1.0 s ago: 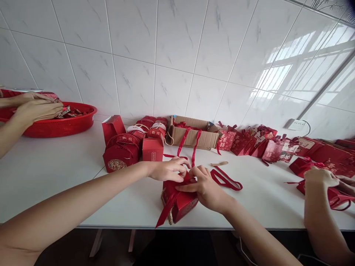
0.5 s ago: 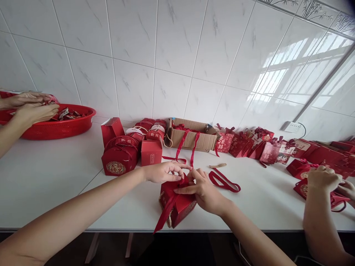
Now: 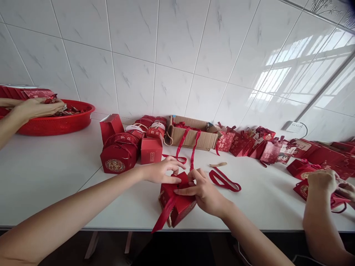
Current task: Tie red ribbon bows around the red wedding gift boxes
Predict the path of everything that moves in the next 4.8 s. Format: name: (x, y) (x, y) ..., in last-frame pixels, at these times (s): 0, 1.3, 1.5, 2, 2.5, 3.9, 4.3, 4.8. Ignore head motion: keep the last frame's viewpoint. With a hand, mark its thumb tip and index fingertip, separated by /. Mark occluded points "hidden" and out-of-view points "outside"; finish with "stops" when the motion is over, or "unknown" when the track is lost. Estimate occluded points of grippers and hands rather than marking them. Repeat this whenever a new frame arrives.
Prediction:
red satin ribbon: (174, 194) (185, 184) (186, 183) (185, 186) (185, 188) stops
left hand: (181, 183)/(173, 182) (190, 181)/(185, 184) (190, 181)/(182, 184) (189, 186)/(182, 185) (188, 189)/(174, 189) (184, 190)/(178, 191) (186, 189)/(175, 188) (185, 189)/(170, 185)
right hand: (190, 189)/(172, 192) (195, 180)/(195, 181) (197, 178)/(199, 179) (199, 178)/(197, 173) (193, 180)/(200, 186) (185, 184)/(198, 194) (187, 179)/(197, 189) (189, 178)/(199, 187)

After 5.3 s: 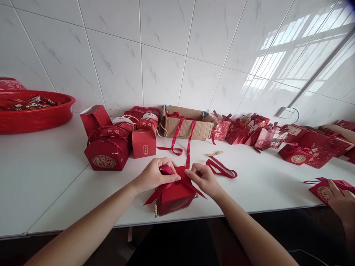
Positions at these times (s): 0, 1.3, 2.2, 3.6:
red gift box with tan rope handle: (175, 194) (257, 147) stops
red satin ribbon: (180, 180) (263, 140) stops
red satin ribbon: (221, 168) (221, 168) (221, 168) (231, 171)
left hand: (181, 179)/(172, 176) (163, 152)/(166, 161) (95, 178)/(99, 175) (160, 202)/(167, 188)

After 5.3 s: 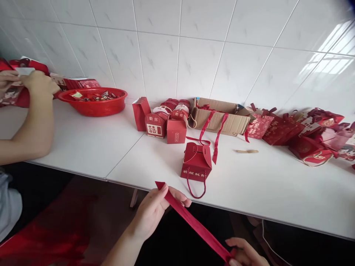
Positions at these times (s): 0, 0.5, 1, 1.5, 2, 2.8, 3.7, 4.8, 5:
red satin ribbon: (194, 223) (208, 240) (220, 197) (237, 183) (236, 183) (234, 188) (216, 182) (214, 163) (210, 167)
left hand: (167, 185)/(183, 201) (218, 247)/(231, 237) (194, 181)/(202, 176) (200, 154)/(203, 148) (199, 154)/(204, 149) (204, 146)/(206, 148) (188, 141)/(190, 144) (186, 143)/(184, 142) (184, 142)/(183, 141)

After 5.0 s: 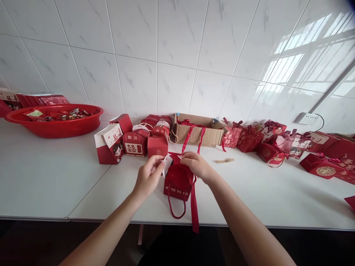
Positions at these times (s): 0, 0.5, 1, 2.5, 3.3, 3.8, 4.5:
red satin ribbon: (193, 185) (193, 186) (188, 171) (189, 171) (189, 165) stops
left hand: (166, 162)/(165, 160) (167, 163)/(167, 156) (153, 169)/(154, 166) (164, 185)/(166, 192) (156, 130)/(164, 134) (178, 115)/(184, 119) (183, 113)/(178, 116)
right hand: (181, 160)/(184, 166) (177, 163)/(177, 169) (189, 161)/(190, 157) (197, 186)/(190, 188) (226, 140)/(226, 145) (214, 121)/(212, 124) (214, 115)/(216, 119)

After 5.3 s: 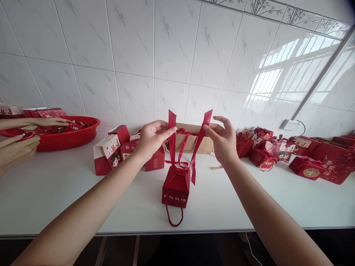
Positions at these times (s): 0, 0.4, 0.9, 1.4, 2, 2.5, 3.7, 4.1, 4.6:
red hexagonal gift box with red cord handle: (176, 188) (184, 187) (184, 187) (186, 186) (186, 185) (183, 186) stops
red satin ribbon: (187, 167) (190, 169) (191, 168) (192, 168) (192, 167) (191, 168) (190, 136) (189, 142) (183, 150)
left hand: (177, 129)/(173, 130) (178, 126)/(175, 129) (185, 125)/(181, 130) (188, 123)/(184, 129) (188, 122)/(182, 129) (188, 122)/(183, 128) (195, 139)/(189, 145) (190, 145)/(190, 152) (185, 146)/(188, 153)
right hand: (206, 127)/(212, 120) (205, 126)/(206, 124) (209, 121)/(208, 128) (208, 121)/(208, 127) (209, 122)/(208, 127) (210, 121)/(209, 127) (196, 138)/(190, 139) (195, 140)/(187, 145) (193, 151)/(185, 154)

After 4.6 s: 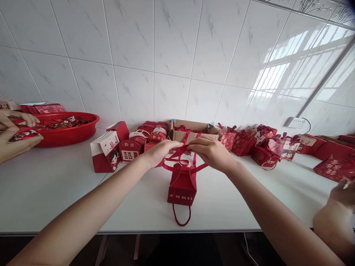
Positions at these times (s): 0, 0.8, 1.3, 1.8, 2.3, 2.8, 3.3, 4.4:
red satin ribbon: (184, 148) (185, 167) (181, 173) stops
left hand: (185, 143)/(188, 151) (142, 170)/(145, 160) (137, 189)/(137, 189) (171, 175)/(170, 168) (174, 174)/(171, 167) (178, 174)/(171, 169) (173, 166)/(167, 172) (176, 178)/(178, 175)
right hand: (194, 149)/(185, 152) (235, 169)/(230, 169) (233, 187)/(231, 184) (189, 178)/(194, 180) (189, 178)/(194, 181) (189, 177)/(194, 184) (193, 172)/(197, 183) (189, 178)/(195, 187)

